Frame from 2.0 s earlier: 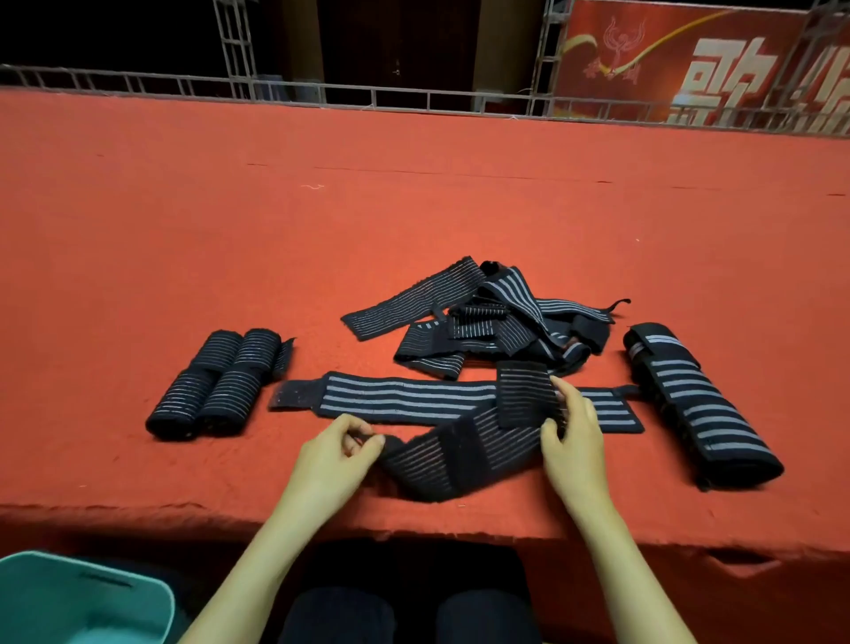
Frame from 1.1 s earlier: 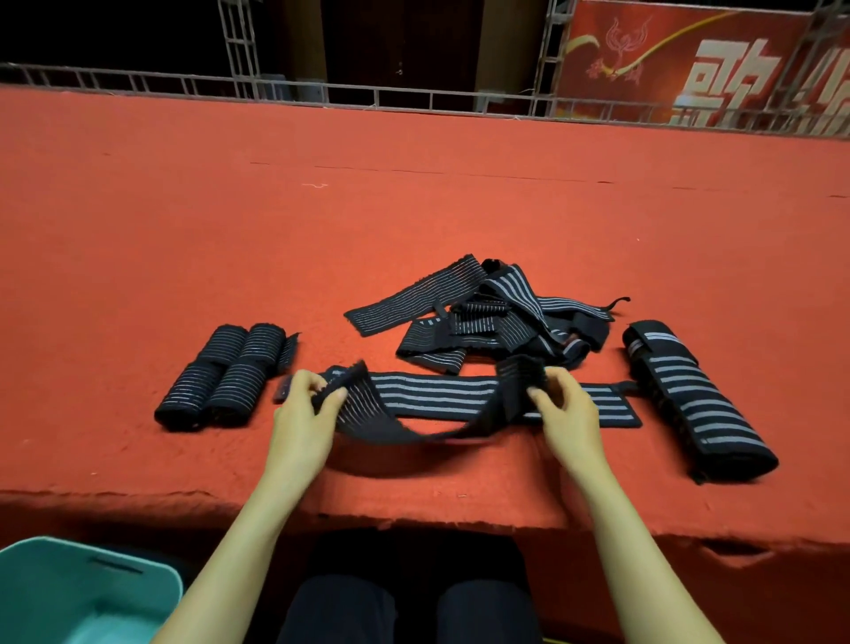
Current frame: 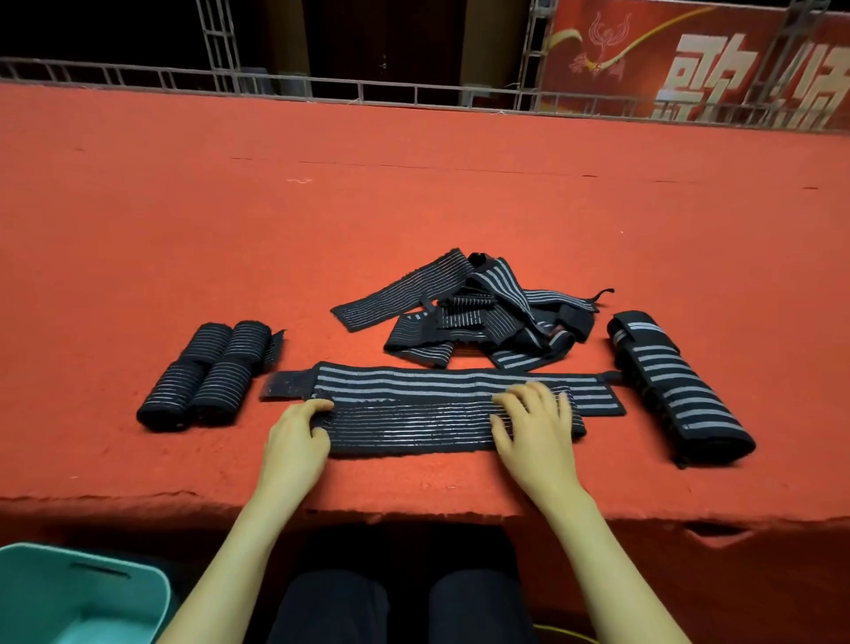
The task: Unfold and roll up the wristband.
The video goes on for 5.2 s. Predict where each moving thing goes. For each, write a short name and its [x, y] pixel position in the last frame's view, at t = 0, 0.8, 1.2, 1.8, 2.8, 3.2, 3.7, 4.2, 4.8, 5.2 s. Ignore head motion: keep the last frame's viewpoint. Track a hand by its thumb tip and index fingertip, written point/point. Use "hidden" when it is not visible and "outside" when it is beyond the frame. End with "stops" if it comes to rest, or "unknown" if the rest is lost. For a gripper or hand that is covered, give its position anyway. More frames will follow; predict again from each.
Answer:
black wristband with thin stripes: [436, 428] [430, 447] [434, 447] [442, 458] stops
black wristband with thin stripes: [405, 289] [405, 289] [405, 289] [405, 289] [449, 275] [433, 278] [437, 284] [426, 311] [406, 331] [436, 312]
black wristband with wide grey stripes: [502, 285] [502, 285] [502, 285] [502, 285] [502, 285] [467, 249] [470, 270] [473, 279] [503, 284] [503, 284]
left hand: [309, 429]/[327, 400] [297, 444]/[324, 418] [322, 441]/[336, 419] [418, 355]/[416, 350] [443, 265]/[435, 263] [424, 265]/[424, 266] [425, 294]/[426, 294] [400, 311]/[406, 317] [372, 332]/[393, 312] [412, 334]/[413, 339]
right hand: [498, 419]/[501, 405] [511, 427]/[541, 425] [509, 411]/[534, 398] [462, 358]/[458, 346] [457, 292]/[472, 283] [466, 298]/[469, 294] [480, 290]/[467, 279] [493, 292]/[483, 284] [416, 328]/[424, 325] [451, 301]/[462, 270]

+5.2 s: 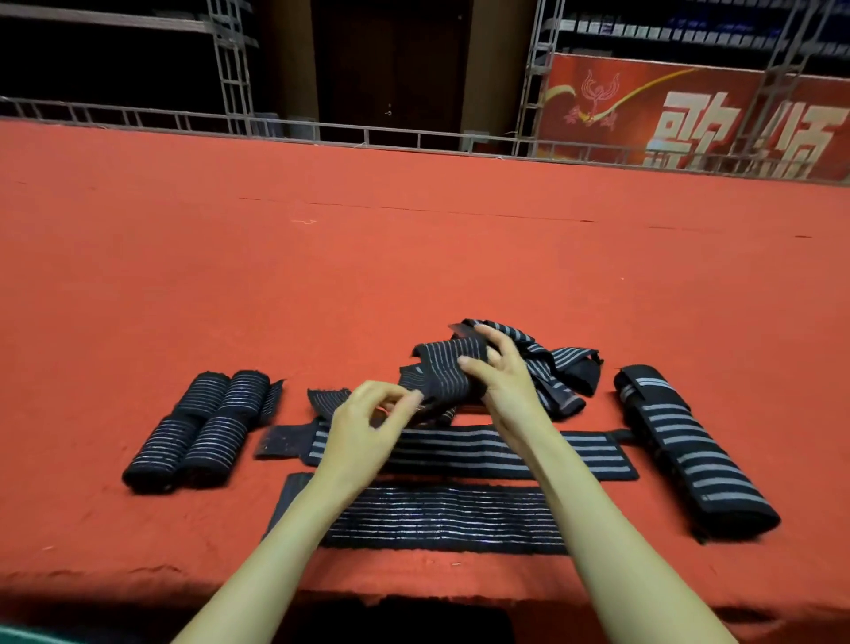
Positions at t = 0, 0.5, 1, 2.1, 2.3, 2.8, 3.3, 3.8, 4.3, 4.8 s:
black wristband with thin stripes: [442, 373] [468, 406] [439, 412] [437, 510] [434, 511] [439, 513] [449, 516] [453, 513] [469, 517] [478, 518]
left hand: [417, 396]/[418, 401] [458, 393]/[450, 362] [346, 350]/[350, 344] [304, 501]/[301, 478] [298, 507]/[299, 484] [300, 516]/[301, 489] [290, 511]/[302, 483] [284, 514]/[284, 486] [291, 514]/[285, 505] [317, 503]/[313, 501]
right hand: [457, 359]/[468, 327] [475, 383]/[470, 333] [492, 460]/[483, 398] [599, 514]/[598, 482] [595, 525]/[593, 493] [473, 526]/[474, 511] [376, 547]/[376, 489] [379, 539]/[367, 505] [379, 543]/[368, 506] [378, 548]/[375, 509]

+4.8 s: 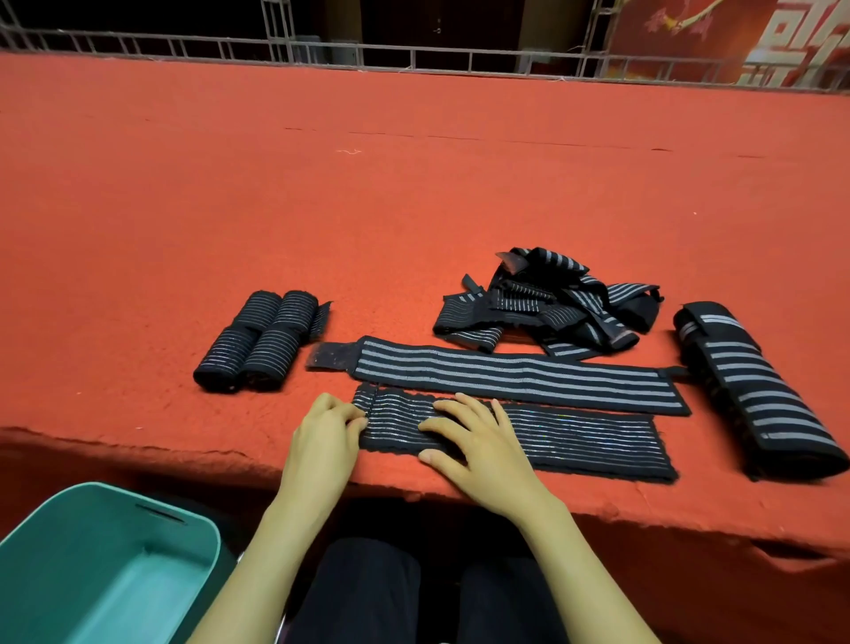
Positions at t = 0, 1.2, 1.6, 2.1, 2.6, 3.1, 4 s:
black wristband with thin stripes: hidden [394, 413] [393, 412] [409, 409] [426, 416] [427, 417] [467, 419]
black wristband with thin stripes: [518, 434] [535, 434] [525, 433] [547, 437] [553, 438] [567, 436] [591, 439]
left hand: [365, 411]/[360, 410] [389, 422]/[385, 406] [390, 418]/[383, 406] [409, 423]/[406, 404] [424, 435]/[433, 411] [432, 430]/[429, 407] [471, 432]/[462, 398]
right hand: [420, 452]/[417, 421] [436, 445]/[443, 426] [419, 440]/[427, 424] [447, 454]/[457, 424] [449, 455]/[455, 421] [474, 462]/[486, 433] [491, 461]/[504, 438]

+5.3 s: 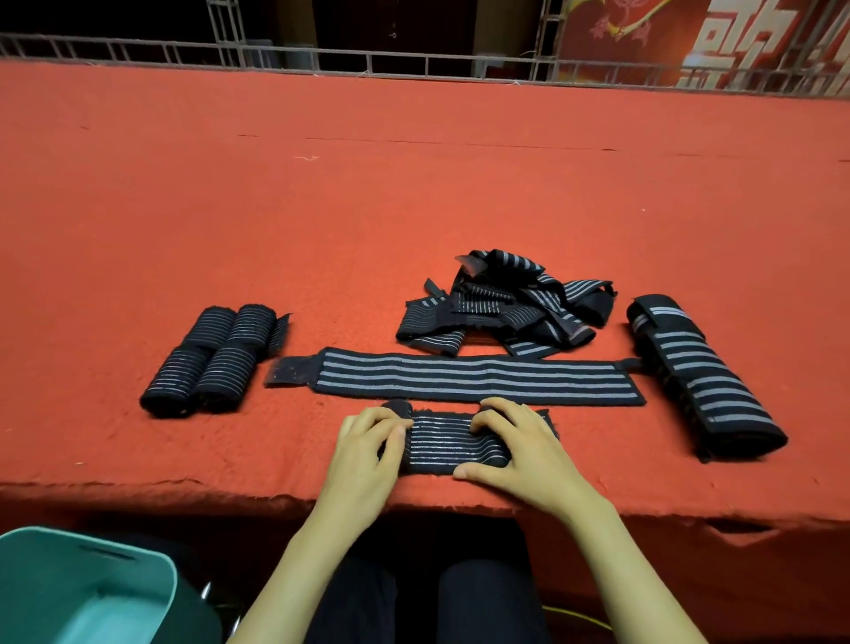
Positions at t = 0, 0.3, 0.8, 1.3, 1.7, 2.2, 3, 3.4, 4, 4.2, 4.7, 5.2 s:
black wristband with thin stripes: [397, 422] [397, 432] [378, 425] [380, 427] [382, 428] [405, 426] [441, 434] [463, 427] [498, 440] [489, 411] [477, 419] [368, 368]
black wristband with thin stripes: [454, 442] [457, 441] [448, 442] [435, 440] [439, 442] [457, 445] [478, 445] [495, 448] hidden hidden hidden hidden
left hand: [404, 424]/[415, 420] [407, 445]/[399, 411] [386, 438]/[372, 407] [406, 437]/[396, 429] [389, 438]/[376, 407] [418, 441]/[406, 410] [454, 448]/[440, 415] [474, 447]/[465, 411] [494, 443]/[476, 392] [482, 418]/[486, 373] [463, 431]/[464, 379] [371, 392]/[354, 346]
right hand: [455, 474]/[471, 434] [482, 462]/[497, 435] [483, 455]/[490, 432] [453, 450]/[463, 428] [475, 428]/[506, 403] [497, 430]/[509, 412] [500, 427]/[515, 412] [505, 433]/[515, 417] [502, 427]/[511, 399] [497, 423]/[501, 367] [479, 440]/[488, 376] [372, 369]/[383, 344]

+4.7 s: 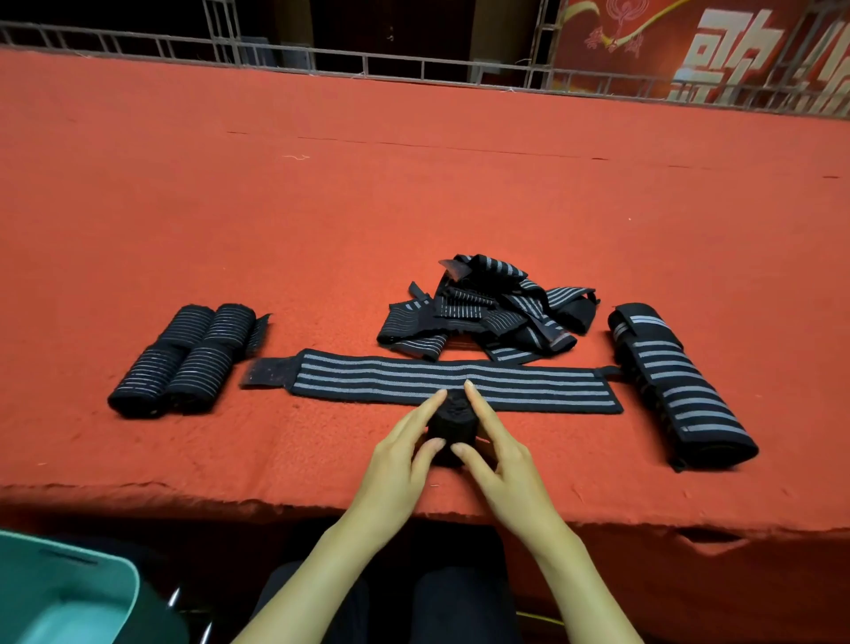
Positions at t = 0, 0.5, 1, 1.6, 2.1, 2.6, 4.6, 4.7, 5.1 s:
black wristband with thin stripes: [453, 425] [345, 372] [204, 311] [196, 307] stops
black wristband with wide grey stripes: [497, 268] [497, 268] [497, 268] [497, 268] [497, 268] [495, 272] hidden [449, 280] [451, 275]
left hand: [438, 436]/[440, 384] [345, 396]/[331, 349] [205, 320]/[182, 301] [202, 325]/[182, 296] [403, 308]/[401, 283] [478, 284]/[472, 258] unknown
right hand: [454, 446]/[464, 381] [348, 372]/[361, 347] [202, 311]/[216, 292] [227, 315]/[227, 289] [431, 312]/[437, 282] [517, 294]/[528, 266] unknown

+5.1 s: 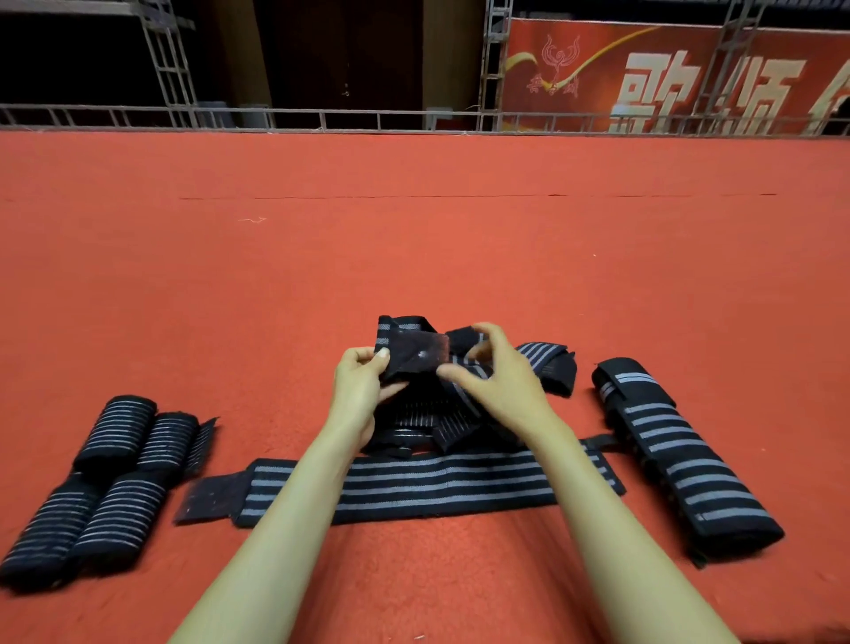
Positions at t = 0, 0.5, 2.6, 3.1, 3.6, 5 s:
black wristband with wide grey stripes: [418, 348] [388, 346] hidden [389, 535] [393, 512] [420, 555]
left hand: [383, 350]/[385, 352] [350, 358]/[352, 350] unknown
right hand: [445, 365]/[472, 324] [522, 360]/[526, 349] unknown

